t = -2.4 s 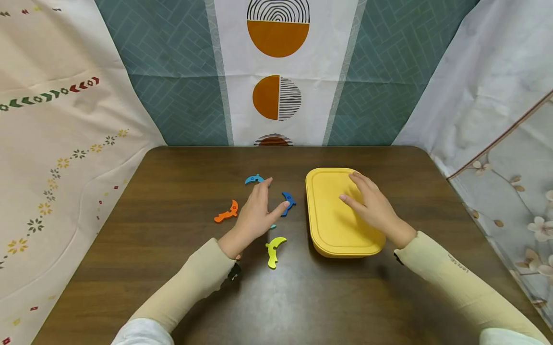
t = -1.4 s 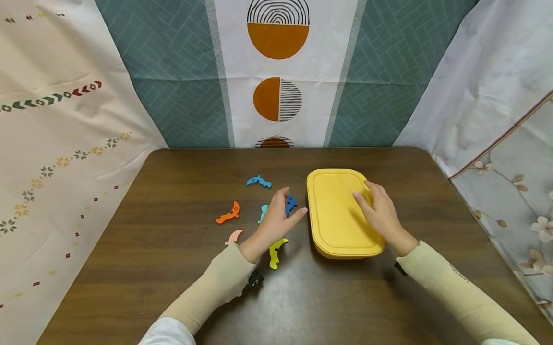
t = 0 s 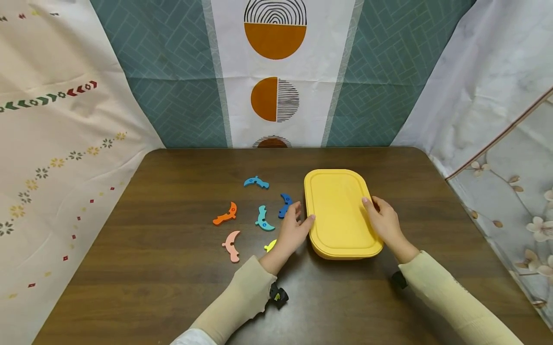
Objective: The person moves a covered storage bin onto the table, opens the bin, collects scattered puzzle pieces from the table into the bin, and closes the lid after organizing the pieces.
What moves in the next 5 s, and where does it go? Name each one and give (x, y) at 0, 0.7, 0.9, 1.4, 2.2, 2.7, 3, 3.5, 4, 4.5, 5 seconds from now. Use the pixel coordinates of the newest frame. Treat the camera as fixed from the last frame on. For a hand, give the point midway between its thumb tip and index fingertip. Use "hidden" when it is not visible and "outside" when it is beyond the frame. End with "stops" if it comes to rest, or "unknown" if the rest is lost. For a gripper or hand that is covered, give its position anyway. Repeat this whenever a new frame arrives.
yellow plastic bin lid: (341, 211) (339, 211) (340, 212) (336, 211) (336, 209) (335, 208) (335, 206) (336, 205) (341, 206) (348, 208) (354, 206)
left hand: (304, 208) (310, 215) (309, 215) (306, 216) (309, 214) (309, 214) (307, 212) (307, 212) (311, 211) (316, 211) (323, 210)
right hand: (368, 197) (365, 202) (364, 201) (360, 203) (358, 203) (359, 201) (359, 199) (361, 198) (365, 199) (373, 199) (379, 198)

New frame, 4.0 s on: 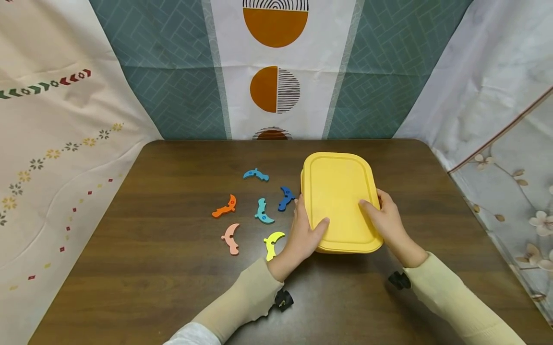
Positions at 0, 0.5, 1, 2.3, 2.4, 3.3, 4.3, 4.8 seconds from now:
yellow plastic bin lid: (341, 200) (349, 202) (355, 201) (374, 201) (377, 201) (389, 201) (402, 200) (406, 202)
left hand: (311, 205) (316, 206) (323, 204) (353, 216) (353, 217) (361, 219) (379, 219) (386, 220)
right hand: (366, 193) (374, 194) (381, 193) (401, 192) (402, 191) (415, 191) (428, 193) (433, 196)

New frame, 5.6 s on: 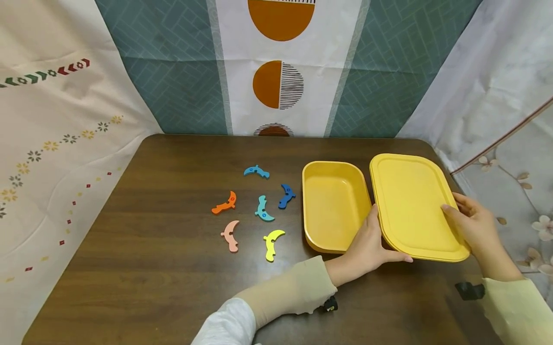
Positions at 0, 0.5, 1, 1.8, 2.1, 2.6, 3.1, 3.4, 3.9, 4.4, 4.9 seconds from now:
yellow plastic bin lid: (417, 205) (420, 208) (422, 212) (420, 213) (419, 216) (410, 218) (409, 222) (410, 222) (407, 221) stops
left hand: (398, 227) (402, 231) (404, 238) (408, 240) (406, 241) (396, 241) (395, 240) (394, 239) (392, 240) (392, 240) (400, 242)
right hand: (444, 199) (449, 201) (451, 205) (449, 208) (449, 212) (440, 213) (438, 215) (439, 215) (436, 216) stops

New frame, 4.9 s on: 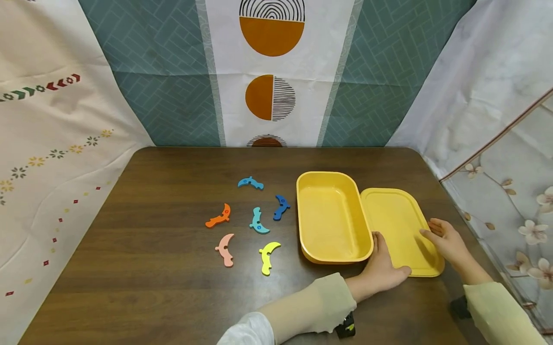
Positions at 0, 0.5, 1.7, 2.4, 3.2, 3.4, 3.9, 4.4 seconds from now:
left hand: (394, 250) (407, 252) (397, 244) (371, 225) (333, 198) (324, 192) (306, 184) (292, 184)
right hand: (425, 225) (426, 217) (390, 213) (373, 220) (364, 224) (363, 226) (361, 231) (359, 235)

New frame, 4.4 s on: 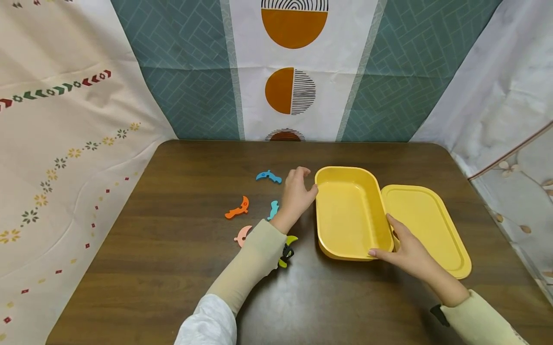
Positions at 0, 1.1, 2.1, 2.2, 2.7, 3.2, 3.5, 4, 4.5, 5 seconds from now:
dark blue knife-shaped puzzle piece: (300, 201) (300, 201) (300, 198) (300, 199) (300, 199) (300, 198) (300, 197) (300, 194) (302, 191) (311, 190)
left hand: (311, 179) (302, 195) (297, 204) (296, 206) (293, 204) (294, 206) (295, 203) (294, 201) (296, 199) (305, 197)

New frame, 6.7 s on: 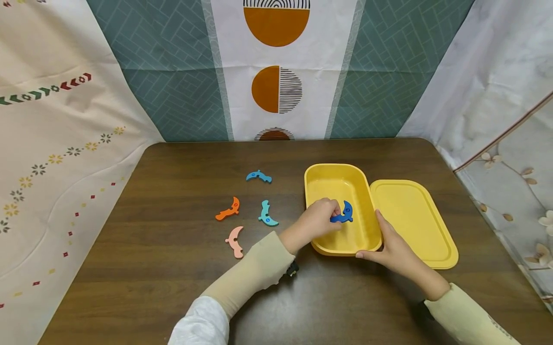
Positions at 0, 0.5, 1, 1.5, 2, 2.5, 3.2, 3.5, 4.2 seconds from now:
dark blue knife-shaped puzzle piece: (345, 215) (348, 224) (345, 228) (345, 232) stops
left hand: (337, 222) (339, 231) (336, 233) (335, 236) (337, 235) (344, 222) (327, 202) (311, 196) (281, 190)

